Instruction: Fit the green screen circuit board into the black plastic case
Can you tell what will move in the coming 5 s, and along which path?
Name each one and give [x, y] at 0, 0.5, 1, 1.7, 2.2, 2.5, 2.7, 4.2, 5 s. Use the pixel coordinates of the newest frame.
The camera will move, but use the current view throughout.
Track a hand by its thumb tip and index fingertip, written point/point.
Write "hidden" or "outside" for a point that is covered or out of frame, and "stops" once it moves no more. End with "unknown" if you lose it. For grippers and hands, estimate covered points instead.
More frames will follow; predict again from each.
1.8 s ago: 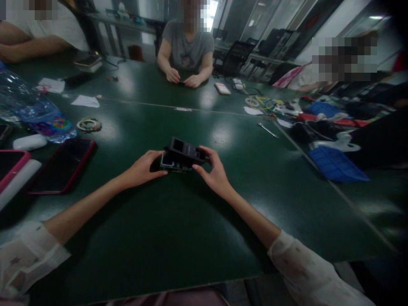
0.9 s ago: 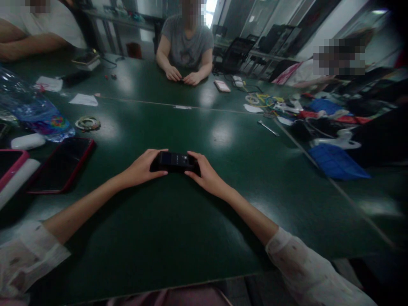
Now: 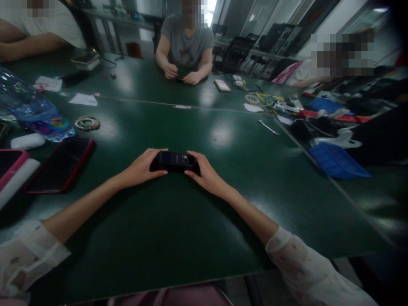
black plastic case cover: [178, 161] [178, 161] [178, 161] [179, 161] [180, 160] [180, 160] [180, 160] [186, 150] [208, 145]
right hand: [187, 172]/[187, 152] [187, 172]/[187, 152] [187, 173]/[187, 152] [187, 172]/[188, 155] [187, 171]/[189, 155] [188, 171]/[189, 154] [188, 171]/[190, 154] [192, 164]/[198, 147] [210, 153]/[220, 139]

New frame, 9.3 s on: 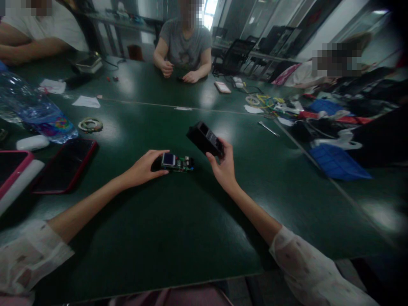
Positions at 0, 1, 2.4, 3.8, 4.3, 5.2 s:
black plastic case cover: [205, 140] [181, 160] stops
right hand: [208, 154]/[219, 137] [190, 172]/[189, 150] [188, 176]/[184, 155] [188, 176]/[185, 155] [189, 175]/[186, 155] [190, 174]/[189, 154]

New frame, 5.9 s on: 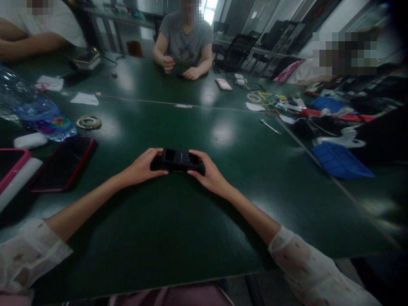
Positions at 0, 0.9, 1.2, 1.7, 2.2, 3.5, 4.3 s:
black plastic case cover: [182, 160] [186, 154] [203, 138] [204, 143] stops
right hand: [190, 172]/[190, 151] [193, 168]/[197, 146] [207, 153]/[216, 135] [207, 156]/[212, 139] stops

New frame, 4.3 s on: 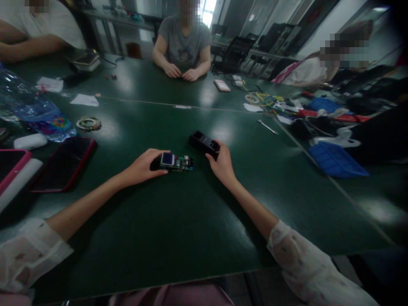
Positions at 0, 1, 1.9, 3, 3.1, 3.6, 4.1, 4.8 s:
black plastic case cover: [205, 144] [182, 157] [178, 162] stops
right hand: [208, 155]/[214, 140] [189, 170]/[191, 148] [187, 175]/[185, 154] stops

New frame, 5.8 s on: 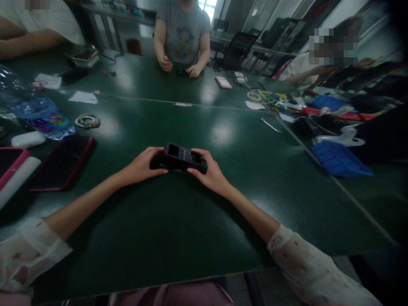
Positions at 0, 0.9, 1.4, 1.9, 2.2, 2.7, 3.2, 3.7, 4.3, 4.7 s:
black plastic case cover: [184, 156] [203, 144] [203, 144] [203, 144] [203, 144] [203, 144] [203, 144] [202, 144] [182, 155] [179, 161]
right hand: [189, 170]/[192, 150] [206, 153]/[212, 141] [205, 154]/[212, 140] [205, 155]/[212, 140] [205, 155]/[212, 140] [205, 155]/[212, 139] [206, 154]/[214, 138] [205, 153]/[212, 139] [190, 168]/[194, 147] [187, 174]/[187, 154]

